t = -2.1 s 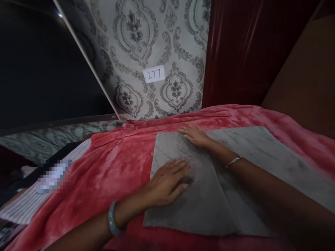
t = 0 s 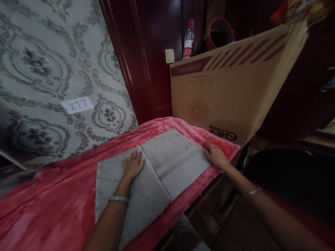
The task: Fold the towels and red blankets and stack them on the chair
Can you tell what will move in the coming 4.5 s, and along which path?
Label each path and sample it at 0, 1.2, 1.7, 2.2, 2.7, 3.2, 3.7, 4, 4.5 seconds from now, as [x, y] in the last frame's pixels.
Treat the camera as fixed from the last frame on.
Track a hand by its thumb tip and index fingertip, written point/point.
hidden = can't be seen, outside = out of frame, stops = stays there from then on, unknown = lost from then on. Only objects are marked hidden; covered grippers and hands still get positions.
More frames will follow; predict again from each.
grey towel: [152, 174] [156, 177] [138, 187] [138, 183] [138, 186] [136, 190] [139, 188] [137, 188] [135, 191]
left hand: [143, 159]/[141, 153] [143, 162]/[144, 157] [102, 168]/[113, 167] [114, 168]/[113, 157] [112, 175]/[111, 165] [110, 176]/[105, 165] [137, 187]/[133, 173] [136, 191]/[132, 176] [133, 194]/[126, 180]
right hand: [203, 150]/[204, 143] [197, 150]/[198, 152] [129, 215]/[119, 213] [138, 218]/[119, 212] [132, 232]/[114, 226] [141, 235]/[126, 218] [173, 198]/[169, 174] [179, 199]/[163, 187] [141, 203]/[132, 185]

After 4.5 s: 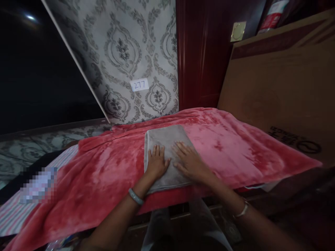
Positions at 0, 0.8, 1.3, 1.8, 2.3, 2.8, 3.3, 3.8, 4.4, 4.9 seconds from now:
left hand: [168, 159]/[164, 148] [164, 140]/[160, 135] [160, 137]/[156, 134] [163, 137]/[157, 133] [160, 146]/[156, 139] [153, 167]/[155, 154] [149, 155]/[155, 148] [155, 136]/[153, 133] [149, 132]/[149, 133] [164, 138]/[163, 132]
right hand: [176, 166]/[170, 151] [172, 179]/[161, 169] [171, 164]/[163, 155] [169, 142]/[171, 135] [175, 158]/[176, 147] [179, 165]/[174, 153] [154, 179]/[149, 167] [149, 188]/[142, 174] [148, 186]/[143, 172] [148, 186]/[143, 171]

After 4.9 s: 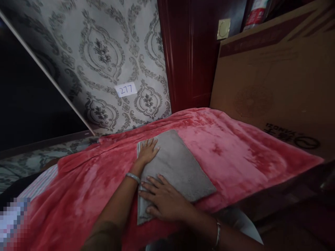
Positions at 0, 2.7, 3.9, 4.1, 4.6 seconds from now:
left hand: [159, 147]/[157, 139] [156, 148]/[151, 138] outside unknown
right hand: [144, 213]/[137, 193] [192, 146]/[189, 144] unknown

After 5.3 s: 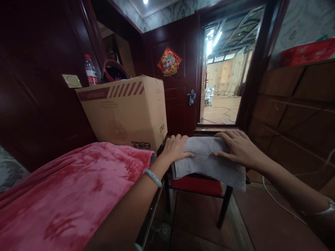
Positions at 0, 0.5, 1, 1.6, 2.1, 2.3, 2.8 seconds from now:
left hand: [194, 156]/[187, 139] [185, 159]/[183, 136] [123, 185]/[123, 164] outside outside outside unknown
right hand: [212, 153]/[211, 136] [211, 157]/[208, 136] [206, 154]/[202, 134] outside/[69, 248] outside outside outside

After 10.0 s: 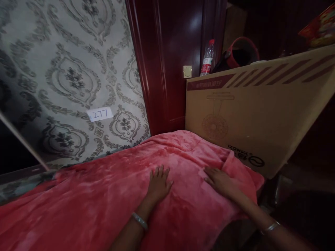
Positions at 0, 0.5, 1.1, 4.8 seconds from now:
red plush blanket: [141, 195] [150, 185] [153, 186] [121, 209]
left hand: [171, 179]/[168, 168] [172, 182]/[170, 170] [172, 183]/[170, 171] [35, 191]/[39, 188]
right hand: [206, 174]/[201, 170] [196, 137]/[196, 134] [193, 137]/[192, 134] unknown

